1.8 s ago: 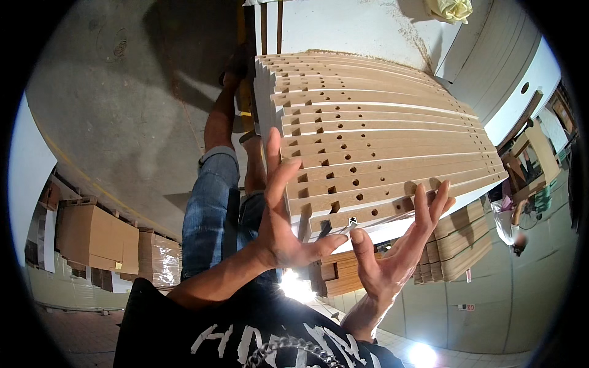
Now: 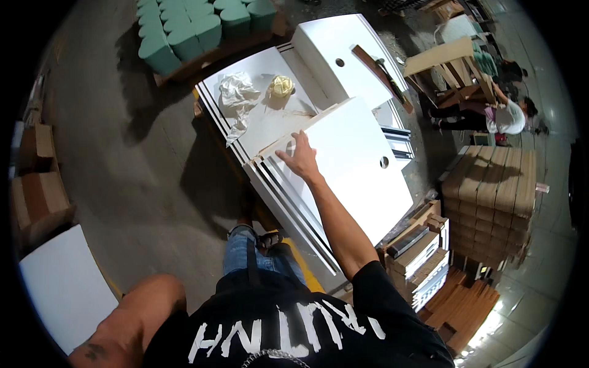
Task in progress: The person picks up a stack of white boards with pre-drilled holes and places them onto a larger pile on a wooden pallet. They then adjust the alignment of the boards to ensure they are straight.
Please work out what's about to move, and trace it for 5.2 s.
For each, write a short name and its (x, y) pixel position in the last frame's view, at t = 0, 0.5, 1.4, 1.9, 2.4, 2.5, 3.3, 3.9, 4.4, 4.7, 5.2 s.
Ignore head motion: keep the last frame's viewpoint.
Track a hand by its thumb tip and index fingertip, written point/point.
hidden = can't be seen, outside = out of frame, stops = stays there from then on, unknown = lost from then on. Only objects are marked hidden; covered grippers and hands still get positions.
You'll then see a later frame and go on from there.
white board with round hole: (348, 175) (348, 175) (327, 172) (329, 176) (326, 179) (327, 178) (328, 179) (328, 179) (328, 179) (326, 181) (324, 184)
thin silver metal strip: (296, 199) (296, 199) (289, 207) (291, 214) (289, 215) (290, 214) (304, 219) stops
right hand: (273, 155)/(290, 137) (326, 284)/(330, 278) (333, 250)/(338, 257) (330, 257)/(335, 264) (330, 258)/(336, 265) (330, 258)/(335, 266) (329, 228)/(348, 229) (329, 213)/(343, 208) (348, 240)/(363, 238) (350, 243)/(362, 243) (352, 243)/(364, 242)

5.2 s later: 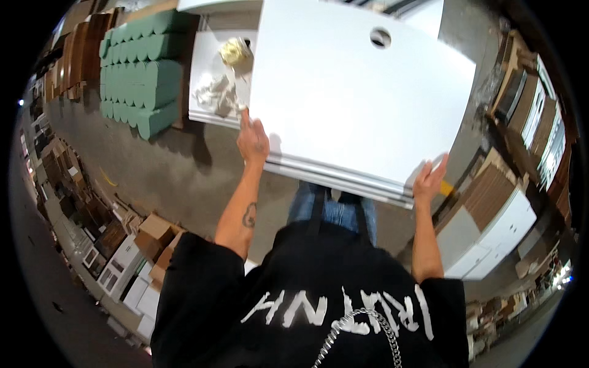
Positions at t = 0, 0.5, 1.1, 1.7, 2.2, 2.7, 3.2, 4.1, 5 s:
thin silver metal strip: (336, 174) (336, 174) (336, 174) (352, 167) (354, 168) (351, 167) (347, 166) (341, 169) (352, 163)
left hand: (258, 117)/(244, 107) (258, 118)/(245, 109) (255, 123)/(235, 121) (273, 138)/(242, 139) (283, 138)/(242, 138) (285, 144)/(239, 142) (285, 147)/(241, 141) (292, 146)/(248, 142) (267, 136)/(245, 133)
right hand: (429, 162)/(448, 154) (429, 162)/(447, 154) (426, 157)/(446, 149) (413, 185)/(421, 178) (410, 183)/(418, 182) (410, 177)/(423, 181) (411, 175)/(423, 180) (423, 175)/(427, 182) (409, 187)/(412, 191)

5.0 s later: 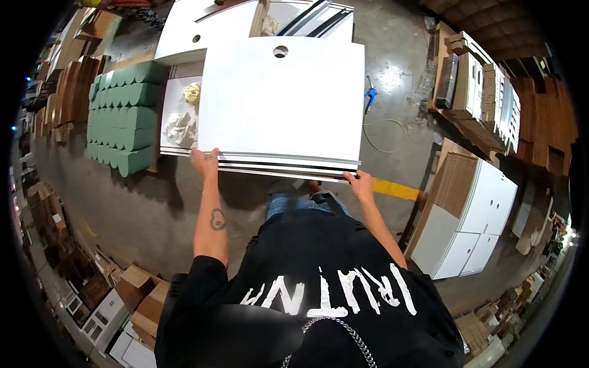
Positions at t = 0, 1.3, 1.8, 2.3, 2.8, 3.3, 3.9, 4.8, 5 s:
left hand: (216, 149)/(199, 148) (269, 165)/(251, 151) (258, 164)/(239, 151) (226, 150)/(202, 156) (220, 153)/(204, 153) (217, 153)/(205, 153) (214, 152)/(204, 152) stops
right hand: (346, 173)/(354, 179) (369, 169)/(379, 164) (364, 167)/(371, 163) (380, 162)/(383, 164) (391, 153)/(389, 166) (384, 151)/(381, 166) (384, 150)/(388, 165) (382, 153)/(379, 167) (381, 152)/(380, 168)

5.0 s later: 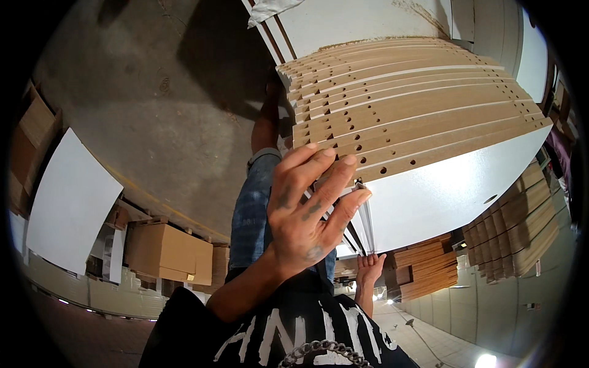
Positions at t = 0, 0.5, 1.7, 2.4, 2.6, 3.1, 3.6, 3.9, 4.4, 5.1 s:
thin silver metal strip: (367, 220) (367, 221) (366, 220) (366, 216) (365, 216) (364, 218) (370, 237) (372, 247) (360, 199) (355, 191)
left hand: (361, 195)/(351, 164) (360, 193)/(352, 162) (361, 195)/(348, 160) (359, 198)/(346, 161) (360, 199)/(345, 161) (360, 197)/(347, 162) (356, 197)/(361, 167) (353, 186)/(357, 170) (292, 191)/(280, 155) (251, 165)/(233, 190)
right hand: (386, 255)/(372, 254) (386, 256)/(372, 252) (381, 255)/(373, 252) (382, 254)/(374, 249) (382, 254)/(374, 249) (380, 254)/(374, 249) (381, 253)/(371, 247) (380, 250)/(372, 244) (381, 249)/(373, 238) (360, 238)/(362, 228)

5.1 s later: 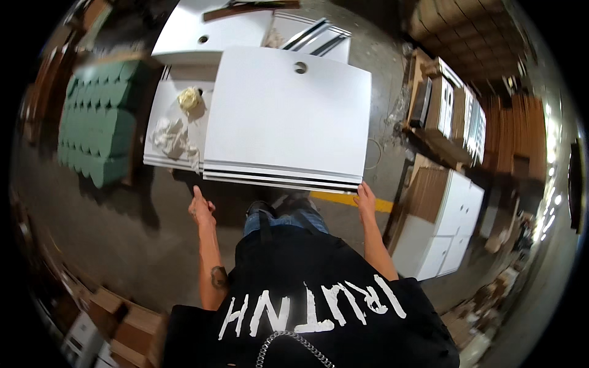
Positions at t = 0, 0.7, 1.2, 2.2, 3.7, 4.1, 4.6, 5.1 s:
white board with round hole: (287, 116) (287, 116) (287, 116) (288, 113) (294, 115) (298, 118) (295, 128) (289, 147)
thin silver metal strip: (283, 169) (283, 169) (283, 169) (283, 167) (286, 168) (289, 169) (284, 184) (270, 201)
left hand: (196, 187)/(203, 201) (217, 214)/(221, 220) (197, 190)/(200, 195) (215, 162)/(205, 160) (260, 202)/(256, 179) (205, 164)/(196, 153) (201, 165)/(192, 161) (191, 180)/(192, 177)
right hand: (361, 186)/(363, 182) (351, 182)/(355, 173) (370, 192)/(367, 189) (359, 175)/(361, 175) (332, 201)/(344, 183) (357, 182)/(362, 175) (347, 186)/(347, 190) (339, 212)/(336, 211)

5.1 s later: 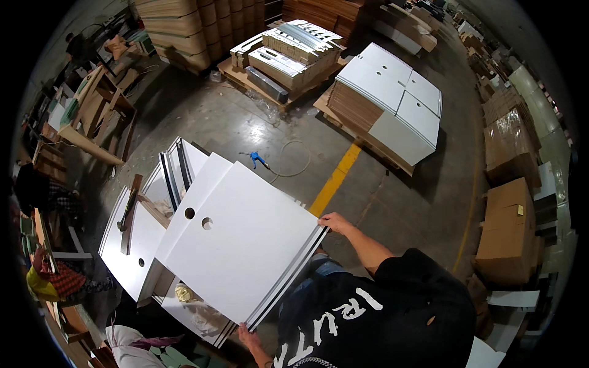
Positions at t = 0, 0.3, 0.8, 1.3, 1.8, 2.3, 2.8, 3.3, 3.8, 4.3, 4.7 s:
white board with round hole: (247, 244) (243, 243) (243, 248) (243, 247) (244, 245) (244, 244) (240, 244) (250, 242) (328, 179) (364, 130) (375, 104)
thin silver metal strip: (285, 276) (284, 276) (287, 278) (286, 275) (287, 276) (288, 276) (280, 278) (289, 272) (352, 221) (367, 160) (369, 123)
left hand: (243, 326)/(242, 323) (243, 326)/(242, 323) (248, 322)/(248, 322) (247, 324)/(247, 322) (243, 327)/(244, 324) (228, 329)/(236, 328) (220, 318)/(226, 318) (219, 300)/(227, 301) (264, 234)/(265, 248) (309, 118)/(302, 134) (330, 77)/(322, 88)
right hand: (319, 222)/(319, 223) (320, 221)/(321, 224) (322, 226)/(322, 226) (323, 220)/(322, 224) (323, 222)/(321, 225) (337, 209)/(341, 212) (301, 205)/(308, 208) (307, 195)/(310, 209) (391, 169)/(388, 183) (413, 150)/(409, 165) (419, 134)/(413, 149)

